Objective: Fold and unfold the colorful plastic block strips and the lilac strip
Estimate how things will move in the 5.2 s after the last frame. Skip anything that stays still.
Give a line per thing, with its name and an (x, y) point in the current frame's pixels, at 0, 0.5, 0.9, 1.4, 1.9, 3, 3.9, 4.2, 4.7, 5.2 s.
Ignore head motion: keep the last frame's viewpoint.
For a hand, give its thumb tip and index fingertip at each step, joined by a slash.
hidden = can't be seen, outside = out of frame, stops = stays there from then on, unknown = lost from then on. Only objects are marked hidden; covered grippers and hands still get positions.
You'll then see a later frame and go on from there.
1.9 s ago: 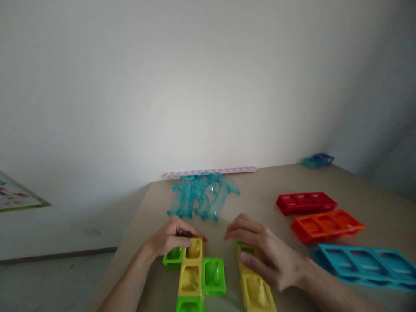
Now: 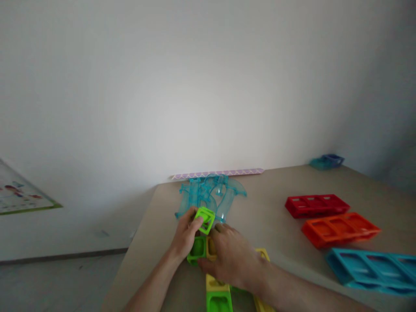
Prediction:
green cube block: (205, 219) (180, 209) (186, 214) (196, 221) (205, 231) (206, 238) (201, 228) (202, 228) (198, 222) (205, 243)
green cube block: (197, 249) (193, 241) (201, 238) (210, 210) (215, 215) (213, 215) (218, 220) (215, 230) (210, 246) (216, 282)
green cube block: (219, 302) (219, 302) (219, 302) (219, 302) (219, 302) (216, 292) (228, 205) (223, 218) (231, 210) (234, 239)
left hand: (202, 217)/(203, 221) (177, 208)/(185, 207) unknown
right hand: (203, 260)/(207, 244) (197, 261)/(198, 230) (205, 232)/(205, 228) (223, 210)/(223, 211) (215, 217)/(220, 214) outside (235, 215)/(234, 221) (227, 229)/(227, 229) (233, 221)/(238, 207) (233, 232)/(235, 227)

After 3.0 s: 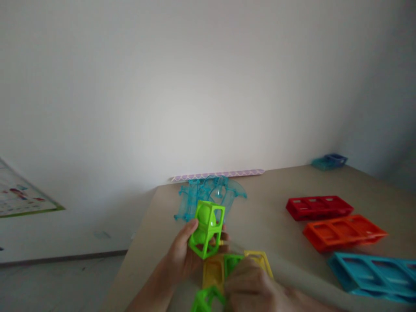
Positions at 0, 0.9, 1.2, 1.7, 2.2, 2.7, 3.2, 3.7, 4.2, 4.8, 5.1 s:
green cube block: (204, 241) (199, 231) (200, 231) (196, 226) (203, 248) (213, 256) (186, 243) (192, 237) (193, 239) (200, 249) (197, 241)
green cube block: (211, 218) (216, 224) (213, 234) (207, 251) (212, 289) (228, 294) (197, 261) (203, 251) (201, 254) (210, 283) (210, 261)
green cube block: (209, 301) (225, 208) (220, 220) (227, 213) (231, 242) (237, 243) (189, 214) (203, 213) (207, 217) (222, 238) (211, 219)
green cube block: (233, 263) (233, 263) (233, 263) (233, 263) (233, 263) (232, 268) (232, 272) (229, 267) (227, 233) (238, 222) (249, 214)
left hand: (199, 218)/(218, 224) (213, 237)/(209, 213) (213, 237)/(204, 206) (195, 218)/(198, 211) (208, 235)/(216, 240) (215, 243)/(226, 243) (180, 221)/(197, 228) (191, 214)/(201, 220) (195, 214)/(205, 219) (203, 233)/(215, 228) (197, 219)/(210, 220)
right hand: outside (233, 218)/(232, 225) (225, 233)/(225, 233) (230, 224)/(235, 210) (230, 235)/(233, 231) (239, 243)/(238, 232) (232, 265)/(226, 256) (237, 281)/(226, 265) (227, 241)/(226, 233) (235, 218)/(234, 215) (249, 210)/(247, 199)

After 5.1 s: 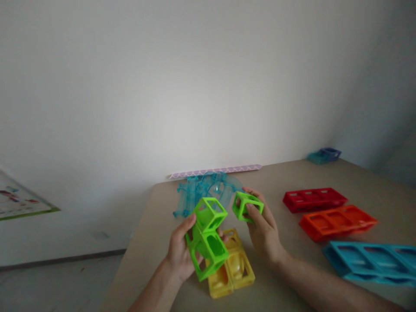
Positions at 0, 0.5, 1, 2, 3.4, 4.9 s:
green cube block: (196, 236) (204, 229) (207, 235) (202, 228) (291, 173) (291, 171)
green cube block: (209, 254) (224, 240) (233, 246) (222, 237) (301, 178) (302, 178)
green cube block: (210, 214) (212, 207) (227, 225) (207, 205) (293, 162) (294, 164)
green cube block: (247, 207) (238, 216) (242, 213) (228, 212) (303, 167) (308, 169)
yellow two-cube block strip: (219, 276) (219, 276) (219, 276) (219, 276) (219, 276) (212, 237)
yellow two-cube block strip: (238, 259) (238, 259) (238, 259) (238, 259) (238, 259) (241, 232)
left hand: (196, 214)/(208, 215) (208, 220)/(203, 206) (222, 244)/(210, 215) (205, 217)/(197, 207) (217, 229)/(218, 229) (215, 229)/(214, 214)
right hand: (247, 203)/(245, 193) (243, 208)/(230, 197) (238, 205)/(232, 213) (224, 219)/(225, 194) (295, 172)/(304, 170) (241, 216)/(233, 211)

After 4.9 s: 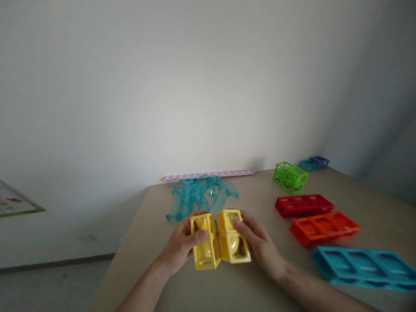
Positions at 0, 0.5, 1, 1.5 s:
yellow two-cube block strip: (204, 241) (200, 226) (198, 212) (201, 219)
yellow two-cube block strip: (233, 236) (236, 224) (234, 223) (234, 229)
left hand: (208, 233)/(208, 217) (198, 217)/(198, 213) (196, 219)/(189, 198) (200, 220)/(188, 207)
right hand: (234, 220)/(227, 215) (242, 214)/(236, 206) (238, 222)/(235, 206) (233, 238)/(237, 218)

